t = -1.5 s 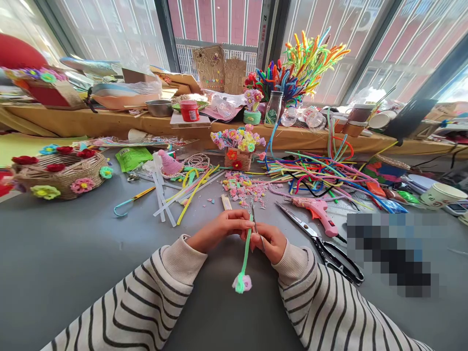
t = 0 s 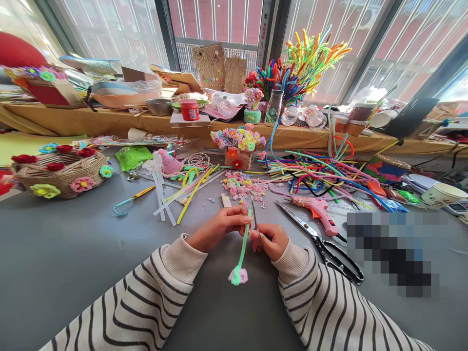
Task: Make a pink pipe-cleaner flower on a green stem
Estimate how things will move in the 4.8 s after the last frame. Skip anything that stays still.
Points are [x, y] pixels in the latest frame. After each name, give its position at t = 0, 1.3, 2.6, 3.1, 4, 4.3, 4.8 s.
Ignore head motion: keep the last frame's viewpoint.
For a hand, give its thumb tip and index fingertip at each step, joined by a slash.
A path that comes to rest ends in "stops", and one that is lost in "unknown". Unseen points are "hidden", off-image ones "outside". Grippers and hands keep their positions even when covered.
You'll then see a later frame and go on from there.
pink pipe-cleaner flower with green stem: [243, 252] [238, 249] [239, 243] [238, 241] [244, 221] [246, 224] [246, 227]
small metal scissors: [255, 222] [257, 222] [263, 218] [278, 209] [255, 225] stops
left hand: [252, 220]/[245, 223] [252, 222]/[245, 225] [251, 219]/[246, 224] [255, 226]/[254, 235] [251, 212]/[250, 222] [252, 216]/[251, 227] [253, 218]/[252, 229]
right hand: [250, 232]/[255, 251] [251, 229]/[255, 248] [256, 223]/[261, 244] [265, 212]/[260, 216] [253, 235]/[245, 247] [249, 233]/[247, 251] [253, 233]/[250, 255]

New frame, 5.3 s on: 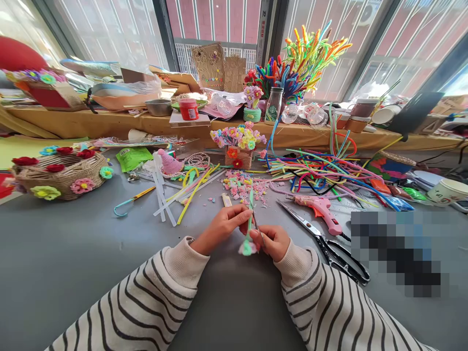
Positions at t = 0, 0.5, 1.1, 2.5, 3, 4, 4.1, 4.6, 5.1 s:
pink pipe-cleaner flower with green stem: [249, 224] [248, 226] [248, 226] [246, 227] [248, 227] [247, 229] [249, 228] [248, 234] [247, 233]
small metal scissors: [255, 225] [255, 225] [255, 225] [257, 224] [263, 218] [255, 224] stops
right hand: [249, 231]/[258, 252] [251, 234]/[254, 256] [250, 233]/[257, 255] [251, 232]/[261, 254] [260, 222]/[260, 248] [248, 232]/[258, 252] [249, 231]/[260, 252] [254, 230]/[254, 252] [255, 228]/[254, 250]

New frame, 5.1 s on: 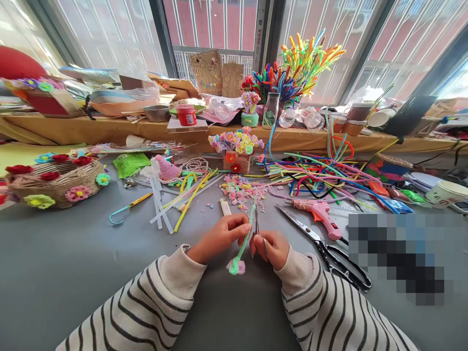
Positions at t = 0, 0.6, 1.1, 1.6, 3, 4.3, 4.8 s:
pink pipe-cleaner flower with green stem: [246, 240] [247, 239] [245, 234] [248, 236] [248, 230] [251, 230] [244, 228]
small metal scissors: [257, 229] [254, 231] [255, 230] [257, 230] [264, 222] [280, 215] [260, 226]
left hand: [251, 226]/[243, 236] [251, 224]/[244, 235] [250, 221]/[243, 231] [251, 223]/[244, 234] [252, 220]/[250, 227] [254, 231]/[254, 236] [249, 222]/[247, 228]
right hand: [254, 235]/[253, 258] [248, 240]/[253, 260] [248, 239]/[254, 260] [250, 236]/[258, 259] [256, 228]/[258, 252] [270, 216]/[258, 226] [257, 241]/[248, 249]

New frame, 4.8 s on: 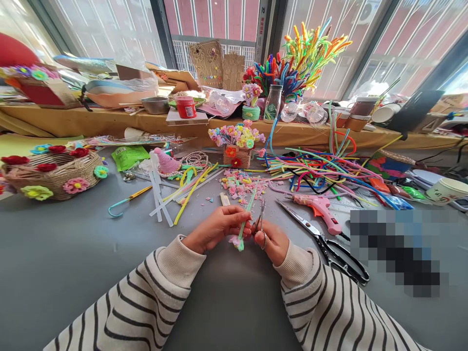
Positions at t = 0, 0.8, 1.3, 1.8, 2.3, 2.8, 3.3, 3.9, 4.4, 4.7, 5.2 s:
pink pipe-cleaner flower with green stem: [244, 222] [243, 225] [243, 231] [243, 231] [243, 226] [243, 227] [244, 230] [243, 230] [243, 228] [245, 232] [244, 233]
small metal scissors: [260, 220] [253, 228] [254, 230] [254, 230] [253, 227] stops
right hand: [257, 235]/[247, 243] [248, 239]/[251, 257] [247, 240]/[251, 258] [253, 241]/[251, 261] [248, 240]/[259, 263] [248, 237]/[259, 262] [250, 234]/[260, 260] [248, 240]/[257, 263] [250, 238]/[255, 262] [250, 236]/[259, 262] [256, 237]/[250, 258]

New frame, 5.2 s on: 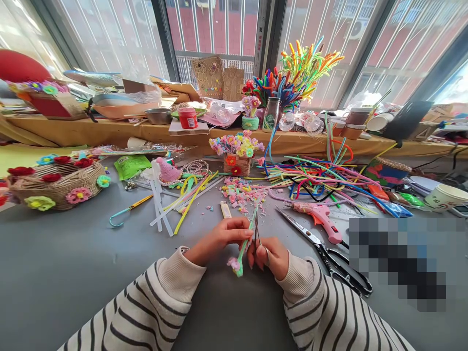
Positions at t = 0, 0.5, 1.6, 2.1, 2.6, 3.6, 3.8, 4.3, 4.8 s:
right hand: [257, 247]/[251, 269] [254, 245]/[254, 270] [253, 248]/[257, 272] [251, 246]/[261, 271] [257, 245]/[254, 269] [253, 243]/[259, 268] [253, 240]/[260, 267] [251, 251]/[255, 272] [250, 249]/[255, 271]

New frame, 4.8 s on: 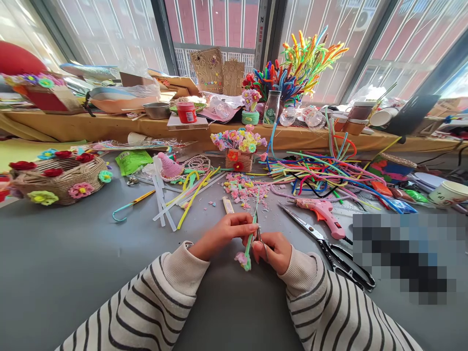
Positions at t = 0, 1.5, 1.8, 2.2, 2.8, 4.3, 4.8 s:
left hand: [258, 227]/[249, 235] [255, 223]/[249, 232] [256, 223]/[253, 233] [254, 219]/[258, 230] [254, 220]/[257, 235] stops

